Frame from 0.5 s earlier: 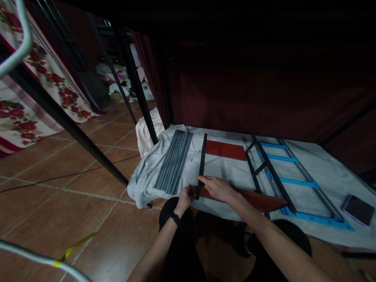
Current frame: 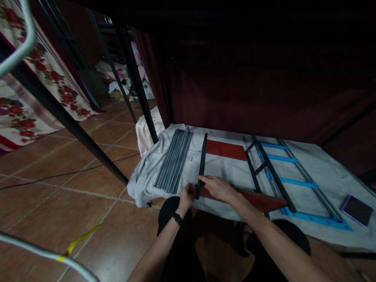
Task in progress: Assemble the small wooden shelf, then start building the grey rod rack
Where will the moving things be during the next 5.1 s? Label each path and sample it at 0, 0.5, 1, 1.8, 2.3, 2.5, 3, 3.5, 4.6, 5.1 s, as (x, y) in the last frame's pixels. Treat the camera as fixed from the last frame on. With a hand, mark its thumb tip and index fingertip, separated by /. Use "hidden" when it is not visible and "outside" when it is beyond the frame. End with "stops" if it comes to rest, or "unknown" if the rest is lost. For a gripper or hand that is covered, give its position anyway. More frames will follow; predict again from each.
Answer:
left hand: (196, 194)/(195, 189) (196, 194)/(195, 190) (195, 195)/(196, 191) (195, 196)/(201, 190) (196, 192)/(199, 188) (195, 176)/(194, 174) (196, 150)/(195, 149) (197, 145)/(195, 146) (206, 145)/(206, 147) (204, 144)/(205, 149)
right hand: (205, 187)/(196, 181) (206, 186)/(196, 178) (206, 187)/(196, 178) (204, 187)/(195, 179) (215, 187)/(208, 173) (253, 178)/(246, 169) (239, 146)/(235, 146) (223, 143)/(223, 142) (221, 140)/(222, 138) (224, 143)/(224, 144)

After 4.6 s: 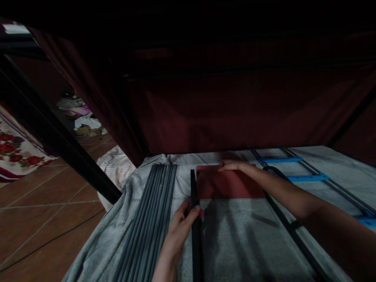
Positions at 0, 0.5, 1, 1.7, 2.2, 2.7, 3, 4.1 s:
red-brown wooden shelf board: (229, 183) (232, 188) (231, 190) (231, 189) (232, 190) (231, 189) (232, 189) (231, 195)
black metal shelf side frame: (196, 231) (197, 237) (196, 243) (195, 236) (196, 238) (196, 235) (197, 236) (194, 241)
left hand: (200, 206)/(200, 203) (197, 203)/(200, 212) (196, 206)/(198, 212) (195, 204)/(191, 191) (198, 208)/(194, 193) stops
right hand: (220, 171)/(220, 167) (229, 182)/(228, 183) (230, 185)/(227, 186) (230, 184)/(226, 182) (230, 184)/(225, 182) (230, 185)/(226, 183) (230, 184)/(226, 183) (205, 188)/(190, 181)

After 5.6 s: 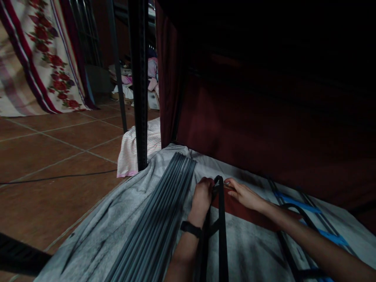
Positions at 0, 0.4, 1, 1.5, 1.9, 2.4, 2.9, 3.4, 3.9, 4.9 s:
red-brown wooden shelf board: (250, 212) (249, 212) (256, 212) (257, 212) (256, 211) (256, 211) (256, 211) (257, 212) (258, 213) (259, 214)
left hand: (210, 185)/(216, 187) (216, 184)/(220, 186) (219, 186)/(225, 180) (221, 181)/(220, 185) (222, 183)/(221, 181) (214, 182)/(213, 180) (206, 200)/(208, 202) (206, 201)/(210, 199) (208, 202)/(212, 202) (208, 205)/(211, 203)

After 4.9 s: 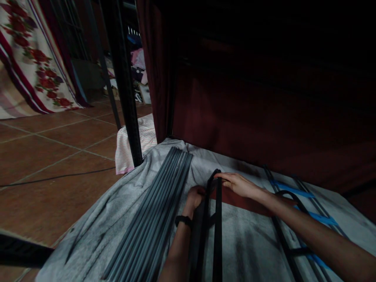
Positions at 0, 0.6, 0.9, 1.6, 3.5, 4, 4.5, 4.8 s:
red-brown wooden shelf board: (251, 202) (250, 202) (250, 203) (250, 201) (268, 197) (279, 203) stops
black metal shelf side frame: (301, 251) (301, 251) (301, 251) (301, 251) (301, 251) (300, 253) (279, 243) (279, 243)
left hand: (204, 196)/(207, 194) (204, 193)/(208, 190) (203, 193)/(207, 187) (205, 195)/(211, 189) (292, 204)/(297, 191) (299, 208)/(303, 201) (297, 207)/(299, 201) (300, 208)/(299, 201)

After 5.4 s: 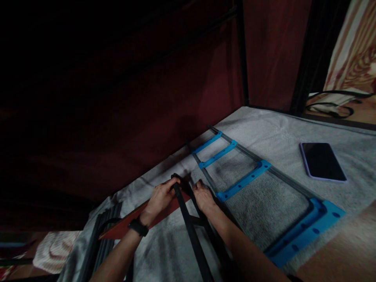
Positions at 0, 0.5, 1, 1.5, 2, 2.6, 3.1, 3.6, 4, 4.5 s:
red-brown wooden shelf board: (143, 215) (143, 216) (139, 218) (138, 219) (138, 218) (136, 221) (137, 219) (137, 220) (136, 221) (135, 223)
black metal shelf side frame: (197, 222) (196, 224) (194, 227) (193, 227) (193, 227) (194, 228) (195, 228) (196, 229) stops
left hand: (176, 189)/(181, 185) (176, 189)/(178, 185) (173, 192)/(177, 187) (173, 191)/(176, 186) (170, 192)/(175, 187) (171, 194)/(175, 188) (172, 193)/(176, 188) (171, 196)/(177, 190) stops
right hand: (199, 192)/(194, 191) (196, 191)/(192, 193) (192, 189)/(195, 195) (193, 191)/(192, 194) (194, 193)/(192, 195) stops

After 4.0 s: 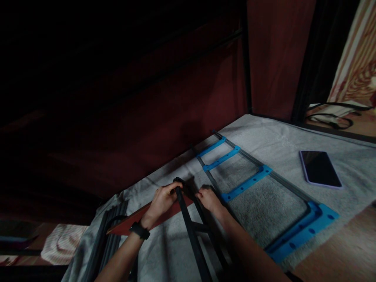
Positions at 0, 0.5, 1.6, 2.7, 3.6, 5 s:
left hand: (178, 193)/(184, 189) (177, 195)/(184, 188) (181, 194)/(186, 188) (182, 195)/(188, 189) (183, 194)/(186, 181) (183, 194)/(182, 188)

